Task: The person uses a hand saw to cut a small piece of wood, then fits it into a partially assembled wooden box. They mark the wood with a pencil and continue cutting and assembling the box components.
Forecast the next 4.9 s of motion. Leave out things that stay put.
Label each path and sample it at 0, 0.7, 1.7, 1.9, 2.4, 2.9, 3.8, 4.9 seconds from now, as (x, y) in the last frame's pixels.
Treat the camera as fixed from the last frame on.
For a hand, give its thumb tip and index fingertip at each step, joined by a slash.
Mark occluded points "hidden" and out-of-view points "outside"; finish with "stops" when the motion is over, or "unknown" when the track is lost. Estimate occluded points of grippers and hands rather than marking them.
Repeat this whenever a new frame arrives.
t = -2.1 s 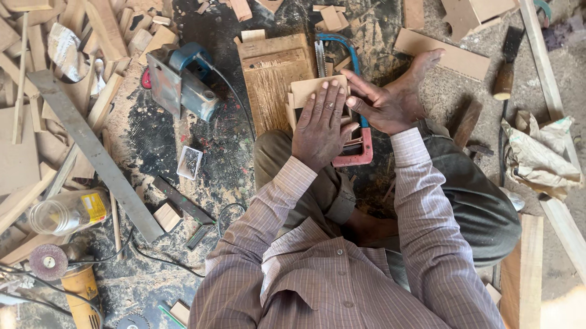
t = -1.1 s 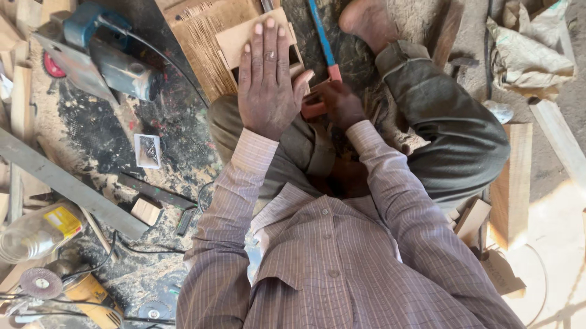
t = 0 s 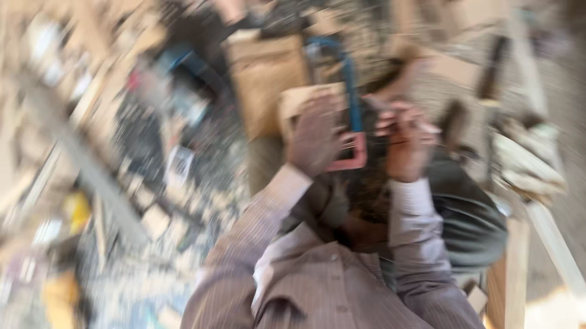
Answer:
orange pencil: (401, 115) (340, 121) (336, 132) (337, 130) (338, 127) (338, 126) (338, 125) (341, 121)
small rectangular wood panel: (313, 101) (327, 119) (329, 128) stops
partly assembled wooden box: (311, 117) (309, 129) stops
left hand: (351, 136)/(335, 100) (352, 158)/(346, 134) (353, 167)/(351, 145) (354, 169)/(351, 145) (353, 167)/(350, 142) (355, 166)/(349, 141) (354, 164)/(347, 140) (352, 159)/(343, 134)
right hand: (405, 119)/(396, 108) (327, 120)/(325, 114) (325, 130)/(323, 124) (325, 129)/(324, 122) (327, 125)/(326, 119) (325, 124)/(327, 121) (324, 121)/(326, 119) (328, 116)/(328, 114)

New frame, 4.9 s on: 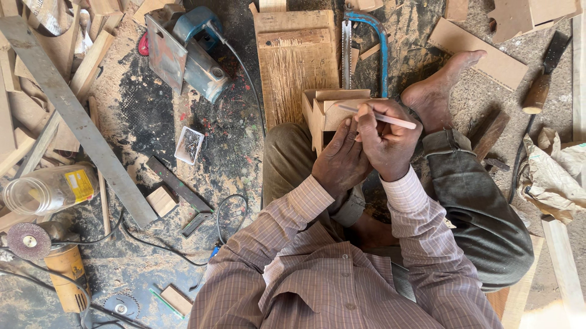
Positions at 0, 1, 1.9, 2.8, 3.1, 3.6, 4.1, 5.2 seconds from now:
orange pencil: (377, 116) (425, 102) stops
small rectangular wood panel: (355, 114) (346, 117) (343, 124) stops
right hand: (364, 109)/(363, 106) (410, 99)/(404, 94) (397, 102)/(394, 100) (398, 103)/(396, 102) (400, 105)/(396, 103) (398, 104)/(398, 105) (400, 107)/(399, 107) (401, 101)/(397, 100)

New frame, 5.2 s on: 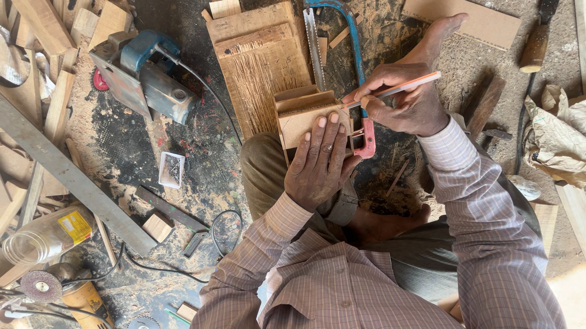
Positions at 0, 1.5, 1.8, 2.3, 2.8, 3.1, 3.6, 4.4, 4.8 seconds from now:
orange pencil: (392, 90) (434, 92) (437, 135) (356, 132) (346, 115) hidden hidden hidden hidden
small rectangular wood panel: (314, 126) (367, 69) (391, 98) (323, 109) (313, 100) (311, 104) (309, 99) (311, 90) (310, 78)
partly assembled wooden box: (310, 124) (313, 118) (300, 78) (240, 31) (242, 45) stops
blue hacksaw with pink handle: (360, 72) (360, 72) (360, 72) (360, 72) (360, 72) (360, 72) (360, 72) (376, 86) (393, 77)
left hand: (360, 157)/(340, 123) (344, 161)/(334, 148) (321, 126)/(320, 119) (263, 79)/(263, 75) (287, 115)/(289, 106) (306, 117)/(314, 95) (311, 115)/(311, 88) (324, 102)/(314, 74) (319, 89)/(313, 63)
right hand: (368, 98)/(363, 98) (411, 77)/(412, 64) (422, 113)/(421, 106) (344, 121)/(343, 113) (334, 101)/(333, 95) (355, 112)/(357, 106) (369, 145)/(379, 134) (403, 153)/(395, 146) (408, 156)/(414, 136)

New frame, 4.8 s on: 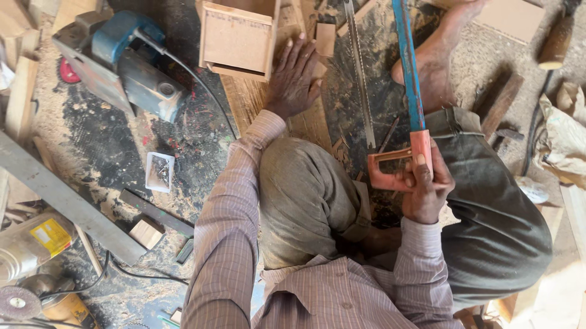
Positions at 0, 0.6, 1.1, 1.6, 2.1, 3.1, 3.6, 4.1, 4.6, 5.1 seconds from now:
small rectangular wood panel: (309, 67) (314, 43) (316, 43) stops
blue hacksaw with pink handle: (409, 73) (374, 70) (359, 70) (358, 73) (360, 71) (359, 64) (357, 63) (358, 86) (354, 84) (352, 52)
left hand: (320, 80)/(314, 51) (321, 70)/(316, 37) (322, 65)/(314, 41) (320, 68)/(314, 41) (323, 66)/(314, 40) (321, 72)/(314, 35) (322, 72)/(316, 38) stops
right hand: (419, 158)/(425, 136) (386, 158)/(399, 135) (375, 156)/(385, 136) (375, 160)/(385, 140) (378, 160)/(385, 139) (376, 147)/(381, 129) (372, 151)/(379, 132) (375, 170)/(379, 152) (371, 169)/(374, 153) (362, 141)/(366, 128)

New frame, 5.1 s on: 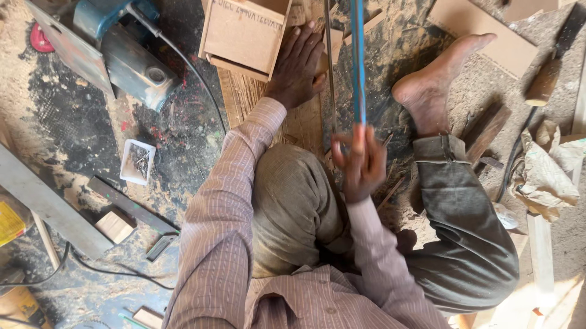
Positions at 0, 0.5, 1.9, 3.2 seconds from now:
blue hacksaw with pink handle: (359, 62) (357, 43) (360, 75) (358, 94)
right hand: (357, 153)/(362, 140) (364, 127)/(370, 112) (365, 167)/(366, 153) (367, 180)/(370, 167)

